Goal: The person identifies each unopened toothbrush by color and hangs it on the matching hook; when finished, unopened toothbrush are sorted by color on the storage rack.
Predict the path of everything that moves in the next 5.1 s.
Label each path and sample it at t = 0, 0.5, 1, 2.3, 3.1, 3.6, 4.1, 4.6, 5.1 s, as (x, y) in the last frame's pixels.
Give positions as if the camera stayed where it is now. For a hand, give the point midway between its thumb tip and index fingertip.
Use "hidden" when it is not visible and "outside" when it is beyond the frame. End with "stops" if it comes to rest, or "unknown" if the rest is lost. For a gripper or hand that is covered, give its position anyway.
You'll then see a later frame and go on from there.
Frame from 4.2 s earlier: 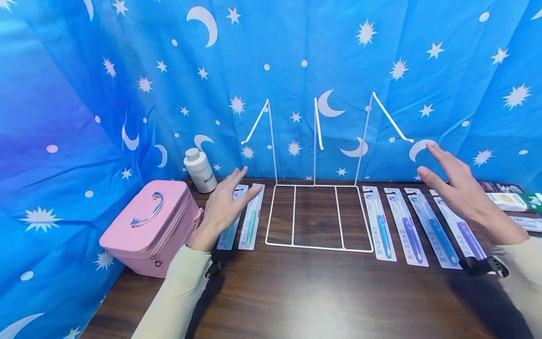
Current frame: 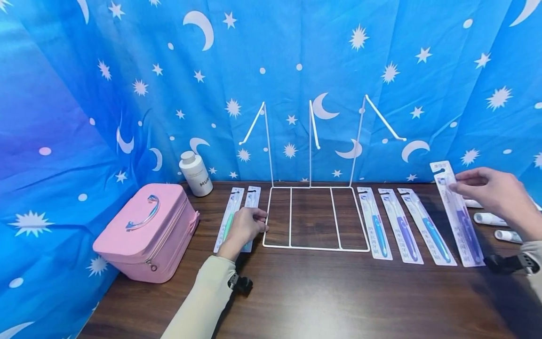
packaged purple toothbrush: (457, 214) (453, 189) (441, 178) (406, 192) (383, 168) (374, 154) (370, 147) (368, 145) (366, 142)
right hand: (460, 181) (457, 157) (451, 146) (414, 162) (397, 150) (388, 136) (384, 129) (383, 127) (414, 141)

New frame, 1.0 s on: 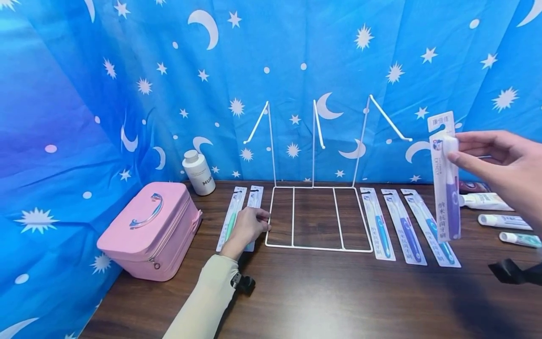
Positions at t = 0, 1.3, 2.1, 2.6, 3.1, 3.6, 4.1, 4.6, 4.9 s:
packaged purple toothbrush: (446, 179) (411, 192) (387, 168) (378, 155) (374, 148) (372, 145) stops
right hand: (457, 147) (419, 162) (402, 150) (393, 136) (388, 129) (388, 127) (418, 141) (425, 170) (425, 186)

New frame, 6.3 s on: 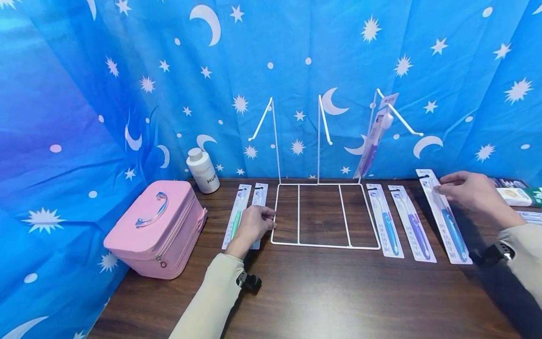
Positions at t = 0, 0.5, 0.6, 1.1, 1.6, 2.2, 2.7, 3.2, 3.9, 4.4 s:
packaged blue toothbrush: (445, 217) (450, 199) (451, 195) (449, 168) (432, 167) (359, 189) (344, 190) (338, 188) (327, 166) (321, 155)
right hand: (443, 184) (449, 165) (451, 161) (461, 133) (447, 137) (367, 162) (350, 164) (343, 162) (334, 146) (332, 136)

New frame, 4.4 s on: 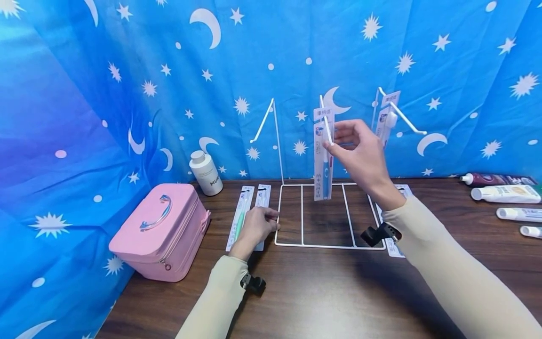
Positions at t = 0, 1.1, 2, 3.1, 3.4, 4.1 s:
packaged purple toothbrush: (406, 191) (406, 191) (406, 191) (421, 224) (421, 224) (424, 216)
right hand: (334, 135) (364, 154) (413, 167) (412, 195) (414, 196) (415, 181)

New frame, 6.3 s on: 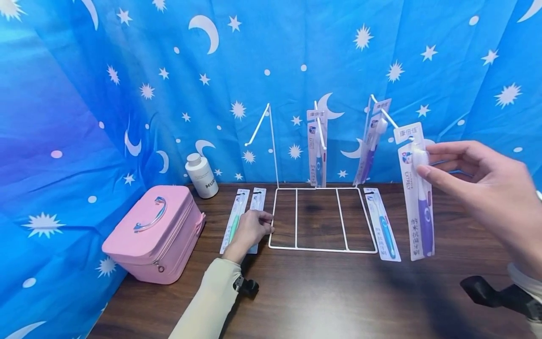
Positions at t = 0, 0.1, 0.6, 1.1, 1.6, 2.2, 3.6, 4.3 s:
packaged purple toothbrush: (417, 192) (413, 193) (392, 171) (377, 152) (372, 149) (373, 148) (386, 143) (386, 143)
right hand: (426, 163) (424, 162) (410, 150) (396, 137) (391, 133) (400, 137) (387, 183) (381, 195)

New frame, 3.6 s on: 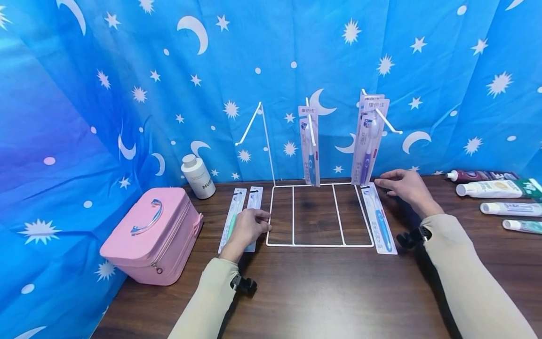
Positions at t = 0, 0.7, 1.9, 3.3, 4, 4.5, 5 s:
packaged blue toothbrush: (379, 218) (379, 218) (386, 207) (399, 157) (395, 152) (336, 179) (314, 194)
right hand: (383, 178) (376, 190) (387, 175) (422, 123) (429, 114) (365, 146) (335, 162)

